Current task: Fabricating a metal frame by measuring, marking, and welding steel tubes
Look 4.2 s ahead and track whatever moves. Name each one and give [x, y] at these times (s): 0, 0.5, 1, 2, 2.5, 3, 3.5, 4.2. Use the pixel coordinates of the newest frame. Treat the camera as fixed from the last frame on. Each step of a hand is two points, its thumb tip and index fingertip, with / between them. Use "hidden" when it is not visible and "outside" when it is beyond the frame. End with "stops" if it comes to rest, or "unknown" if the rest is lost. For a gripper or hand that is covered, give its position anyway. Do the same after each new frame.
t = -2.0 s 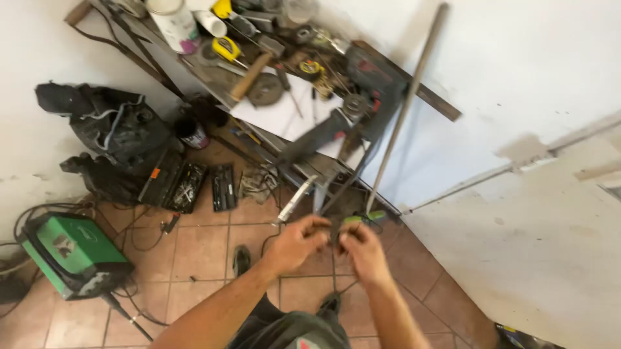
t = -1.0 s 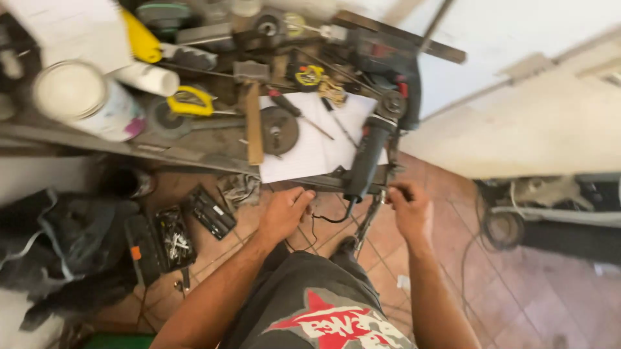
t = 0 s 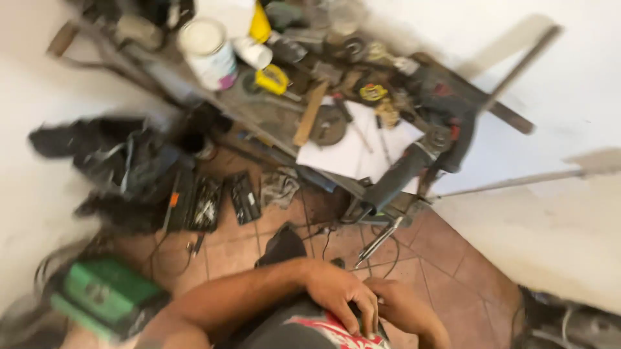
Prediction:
yellow-handled pliers: hidden outside outside outside outside outside [387, 325] [408, 262]
left hand: [355, 334]/[370, 336] [310, 262]/[313, 269] [362, 337]/[348, 325] outside outside outside [357, 296]/[362, 298] [365, 178]/[375, 171]
right hand: [369, 306]/[358, 300] [353, 303]/[357, 296] outside outside outside outside [371, 339]/[373, 316] [397, 278]/[394, 269]

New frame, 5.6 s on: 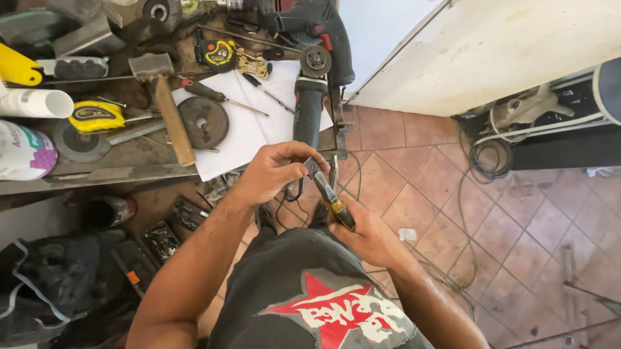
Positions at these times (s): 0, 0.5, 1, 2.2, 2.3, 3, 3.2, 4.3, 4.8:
yellow-handled pliers: [332, 199] [349, 207] [367, 279] outside outside outside outside outside outside
small metal piece: [311, 167] hidden hidden outside outside outside outside outside outside
left hand: [308, 173]/[321, 160] [318, 193]/[320, 178] [387, 261]/[389, 258] outside outside outside outside outside outside
right hand: [330, 229]/[328, 207] [335, 225]/[336, 189] [373, 258]/[383, 223] outside outside outside outside unknown

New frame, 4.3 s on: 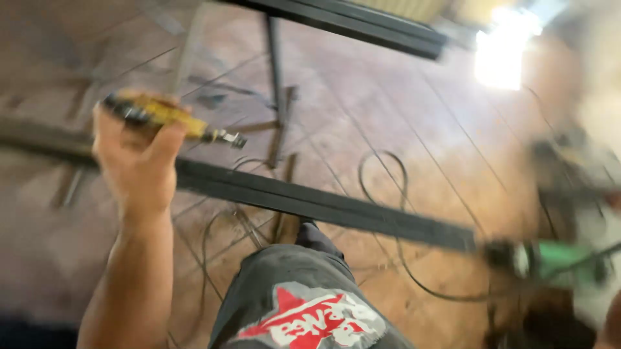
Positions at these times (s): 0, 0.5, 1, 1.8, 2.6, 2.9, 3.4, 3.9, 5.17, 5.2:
yellow-handled pliers: [167, 116] [99, 7] outside outside outside outside outside [148, 83] [232, 170] [235, 168]
small metal piece: [237, 141] [167, 45] [181, 20] [172, 19] hidden hidden [149, 19] [202, 128] [274, 187] [276, 187]
black welding torch with cable: hidden [387, 81] [347, 136] [324, 141] [324, 152] [326, 152] [331, 155] [338, 276] [347, 240] [347, 240]
left hand: [181, 118]/[147, 105] [128, 17]/[93, 0] outside [173, 0]/outside [162, 1]/outside outside [139, 0]/outside [151, 84]/[143, 64] [220, 162]/[203, 154] [221, 162]/[204, 154]

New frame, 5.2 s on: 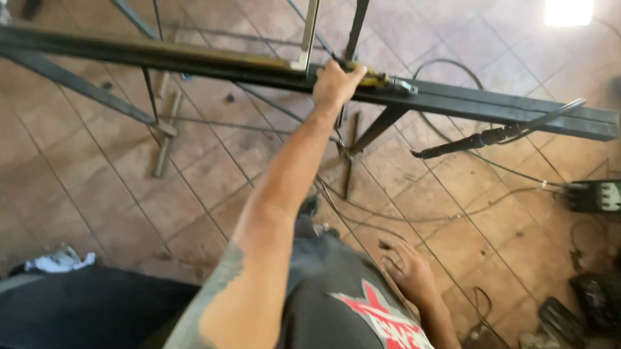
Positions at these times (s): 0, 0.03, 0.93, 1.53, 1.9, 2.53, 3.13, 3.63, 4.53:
left hand: [364, 66]/[337, 69] [365, 66]/[338, 69] [417, 151]/[412, 165] outside outside outside outside outside outside
right hand: [385, 259]/[381, 244] [384, 258]/[381, 242] [402, 263]/[407, 247] outside outside outside outside outside outside

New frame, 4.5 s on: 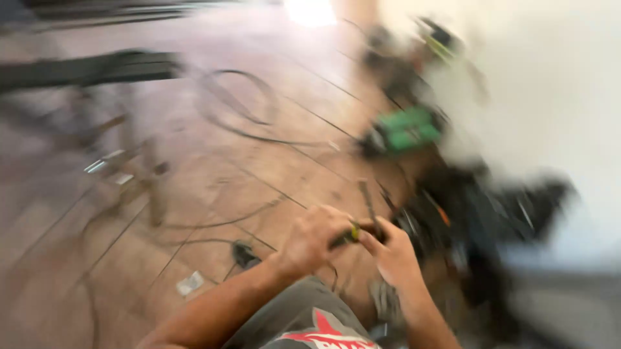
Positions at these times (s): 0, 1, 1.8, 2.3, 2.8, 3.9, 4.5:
yellow and black tape measure: [345, 236] [109, 219] outside outside hidden hidden hidden
thin pointed metal scribing rod: [371, 213] [111, 4] outside outside outside outside outside
left hand: [353, 244]/[356, 226] [105, 194]/[117, 196] outside outside outside outside outside
right hand: [355, 235]/[357, 227] [106, 22]/[107, 25] outside outside outside outside outside

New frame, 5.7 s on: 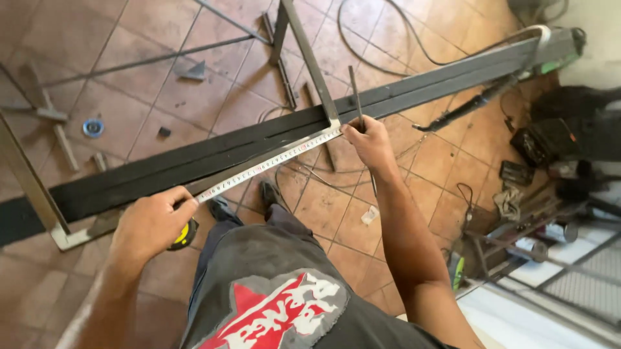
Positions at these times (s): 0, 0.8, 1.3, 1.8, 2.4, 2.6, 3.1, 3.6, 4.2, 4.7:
yellow and black tape measure: [181, 234] [76, 271] [60, 268] [60, 272] [56, 267] hidden hidden hidden [67, 265] [63, 267]
thin pointed metal scribing rod: [363, 128] [368, 125] [365, 167] [339, 181] [302, 202] [297, 204] [292, 189] [299, 199] [315, 173] [319, 170]
left hand: [196, 203]/[194, 209] [65, 242]/[63, 249] [41, 247]/[57, 247] [37, 250]/[53, 248] [41, 249]/[50, 251] [46, 244]/[51, 247] [48, 240]/[51, 244] [47, 240]/[47, 242] [43, 240]/[47, 243] [55, 239]/[53, 240]
right hand: [345, 130]/[345, 129] [350, 114]/[353, 122] [376, 127]/[375, 114] [379, 175]/[353, 196] [303, 197]/[277, 180] [274, 197]/[279, 190] [256, 178]/[239, 172] [241, 186]/[226, 178] [248, 165]/[242, 162] [246, 167]/[240, 164]

